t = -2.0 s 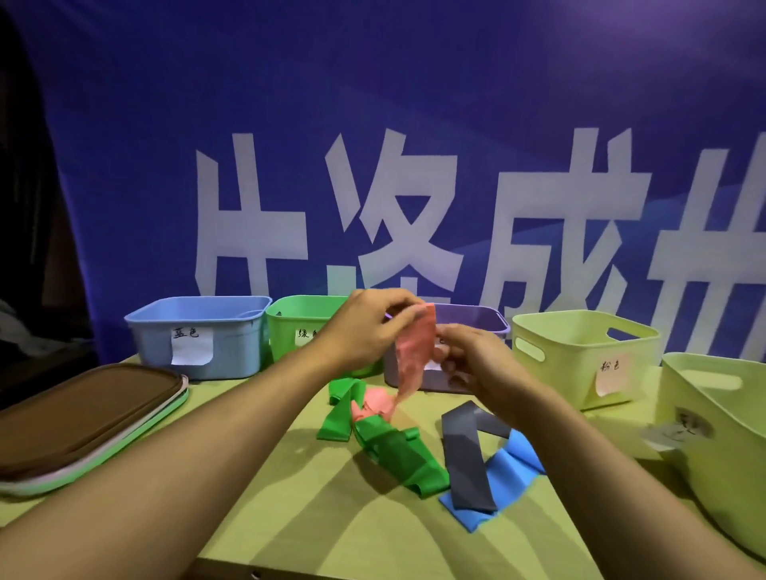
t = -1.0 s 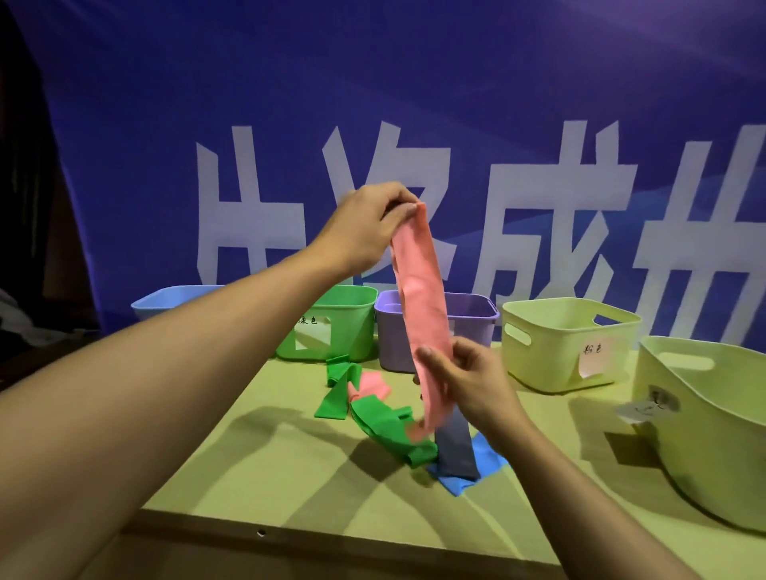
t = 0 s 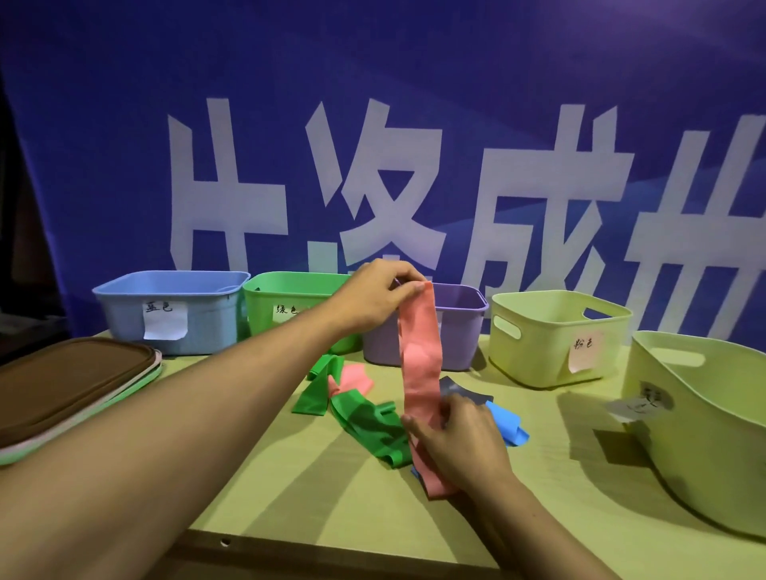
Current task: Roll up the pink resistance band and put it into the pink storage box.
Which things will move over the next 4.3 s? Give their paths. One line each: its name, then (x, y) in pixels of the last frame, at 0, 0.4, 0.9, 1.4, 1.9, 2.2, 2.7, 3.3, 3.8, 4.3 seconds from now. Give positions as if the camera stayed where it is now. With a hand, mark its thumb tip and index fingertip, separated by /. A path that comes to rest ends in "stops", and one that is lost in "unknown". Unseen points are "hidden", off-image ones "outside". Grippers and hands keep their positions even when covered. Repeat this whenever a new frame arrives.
pink resistance band: (421, 383) (421, 398) (416, 406) (415, 415) (414, 413) (403, 415) (405, 411) (408, 407) (405, 410) (407, 398)
left hand: (422, 283)/(426, 285) (426, 295)/(431, 291) (424, 304)/(423, 302) (391, 329)/(402, 330) (385, 324)/(393, 325) (379, 322)/(382, 321) (385, 326)/(390, 324) (411, 325)/(421, 324) (417, 307)/(417, 309) (420, 282)/(417, 284)
right hand: (404, 410)/(432, 423) (427, 336)/(431, 335) (424, 319)/(430, 315) (426, 327)/(429, 326) (430, 322)/(433, 326) (422, 323)/(424, 325) (416, 328)/(421, 307) (420, 332)/(425, 305) (412, 339)/(419, 306) (413, 332)/(423, 316)

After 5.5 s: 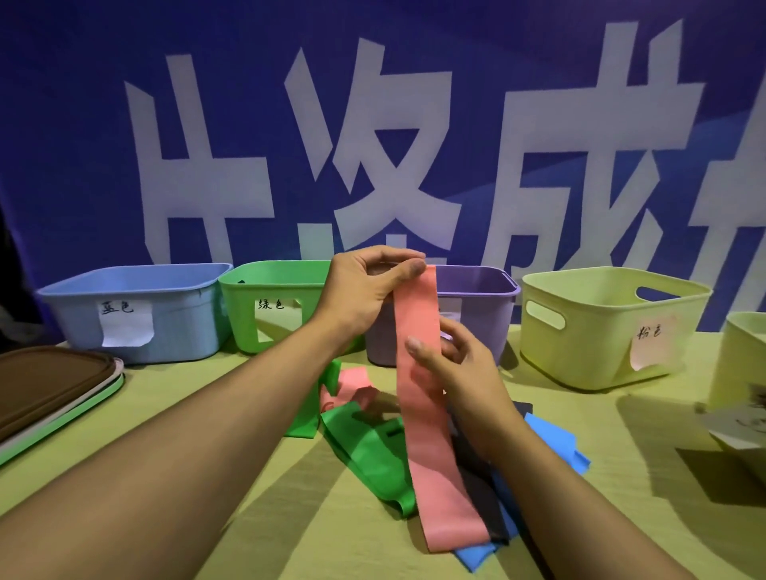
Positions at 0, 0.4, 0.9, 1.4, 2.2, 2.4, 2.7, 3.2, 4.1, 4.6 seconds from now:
pink resistance band: (425, 409) (426, 407) (426, 408) (417, 420) (416, 429) (416, 431) (415, 428) (417, 430) (420, 431) (423, 431)
left hand: (425, 263)/(423, 257) (434, 260)/(433, 252) (439, 264)/(439, 255) (427, 292)/(424, 279) (413, 305)/(415, 304) (411, 310)/(411, 303) (411, 310)/(409, 300) (419, 324)/(415, 306) (410, 318)/(414, 317) (414, 329)/(415, 315)
right hand: (410, 342)/(414, 322) (407, 352)/(401, 351) (421, 336)/(417, 328) (424, 331)/(425, 316) (436, 315)/(430, 305) (434, 318)/(427, 306) (441, 314)/(423, 314) (432, 323)/(427, 312) (441, 314)/(421, 326) (431, 323)/(422, 321)

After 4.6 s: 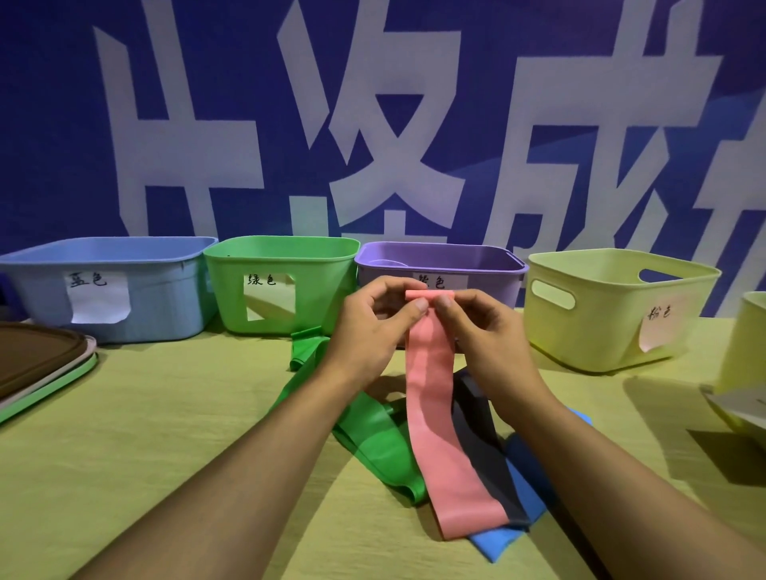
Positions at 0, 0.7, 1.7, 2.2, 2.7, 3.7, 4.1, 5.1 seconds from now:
pink resistance band: (431, 413) (434, 415) (434, 408) (424, 391) (428, 389) (422, 372) (424, 368) (417, 353)
left hand: (421, 304)/(422, 290) (424, 294)/(431, 305) (425, 299)/(424, 300) (419, 298)/(422, 308) (428, 312)/(428, 307) (421, 288)/(437, 312) (425, 297)/(435, 311) (422, 287)/(443, 305)
right hand: (440, 298)/(430, 296) (446, 300)/(437, 291) (440, 303)/(431, 301) (432, 311)/(429, 294) (445, 294)/(437, 324) (430, 312)/(428, 298) (454, 284)/(430, 322) (427, 314)/(426, 299)

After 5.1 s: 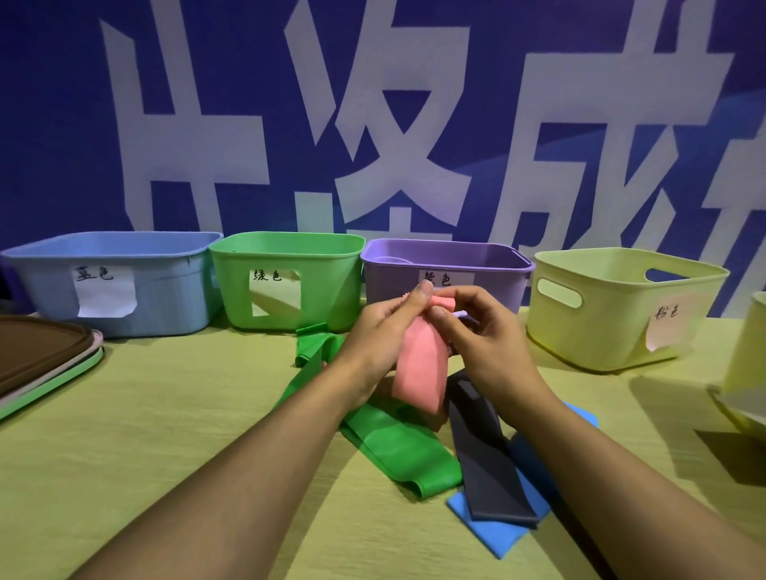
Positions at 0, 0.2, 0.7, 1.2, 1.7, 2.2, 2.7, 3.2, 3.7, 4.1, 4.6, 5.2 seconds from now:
pink resistance band: (424, 350) (423, 346) (442, 345) (431, 332) (418, 335) (435, 330) (439, 326) (431, 320) (434, 315) (436, 300) (439, 308) (538, 249)
left hand: (430, 284)/(450, 302) (436, 287)/(446, 301) (443, 309)/(447, 312) (441, 307)/(438, 303) (421, 277)/(441, 313) (443, 297)/(448, 317) (441, 314)/(441, 318) (444, 340)/(437, 314) (432, 320)/(424, 301) (429, 305)/(427, 288) (428, 311)/(432, 289) (423, 299)/(430, 295)
right hand: (434, 311)/(433, 296) (437, 314)/(435, 293) (459, 283)/(435, 328) (443, 301)/(428, 307) (427, 321)/(422, 306) (464, 279)/(447, 347) (463, 282)/(445, 349) (449, 291)/(439, 337) (440, 305)/(429, 334) (438, 307)/(422, 311) (443, 305)/(427, 310) (535, 241)/(531, 254)

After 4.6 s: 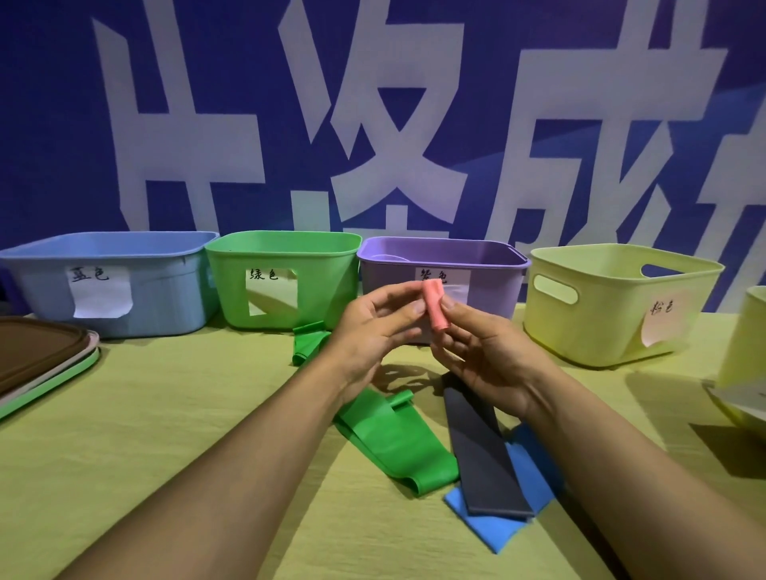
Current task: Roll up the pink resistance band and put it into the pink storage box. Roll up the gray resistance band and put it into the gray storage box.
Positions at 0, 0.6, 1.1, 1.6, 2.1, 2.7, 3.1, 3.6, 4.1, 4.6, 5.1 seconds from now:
pink resistance band: (436, 305) (534, 246) (579, 260) hidden hidden hidden hidden hidden hidden hidden hidden
gray resistance band: (476, 433) (476, 433) (476, 433) (476, 433) (476, 433) (466, 401) (451, 389) (398, 342) (378, 346) (414, 384) (430, 398)
left hand: (424, 308)/(428, 286) (419, 297)/(426, 293) (433, 307)/(438, 305) (437, 309)/(442, 308) (447, 323)/(449, 322) (430, 314)/(433, 348) (433, 300)/(442, 316) (358, 261)/(362, 258) (347, 260)/(351, 256) (425, 310)/(425, 284) (457, 322)/(464, 307)
right hand: (439, 302)/(423, 308) (530, 238)/(527, 250) (577, 255)/(598, 261) (566, 235)/(572, 251) (470, 315)/(494, 343) (451, 331)/(455, 338) (443, 320)/(443, 325) (422, 387)/(418, 404) (426, 423)/(414, 433) (451, 312)/(479, 363) (471, 298)/(465, 289)

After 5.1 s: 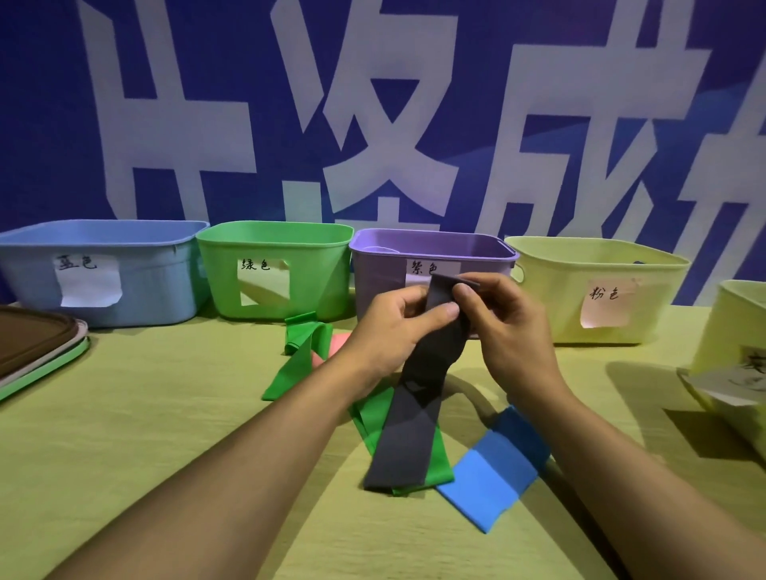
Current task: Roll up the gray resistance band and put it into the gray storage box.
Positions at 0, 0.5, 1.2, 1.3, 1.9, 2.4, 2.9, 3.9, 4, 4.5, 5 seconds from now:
gray resistance band: (421, 380) (424, 382) (422, 386) (423, 386) (426, 384) (427, 387) (427, 390) (437, 367) stops
left hand: (447, 312)/(454, 298) (439, 298)/(450, 286) (440, 282)/(446, 289) (435, 287)/(444, 288) (431, 300)/(438, 280) (427, 301)/(443, 285) (433, 289)/(438, 306) (451, 322)/(452, 322) (448, 322)/(450, 326) (434, 286)/(445, 310) (436, 301)/(449, 309)
right hand: (461, 289)/(455, 280) (465, 282)/(452, 283) (452, 294)/(451, 280) (452, 296)/(450, 277) (464, 276)/(435, 300) (453, 293)/(437, 303) (451, 291)/(434, 297) (457, 292)/(448, 294) (458, 293)/(452, 290) (445, 310)/(443, 288) (464, 284)/(440, 298)

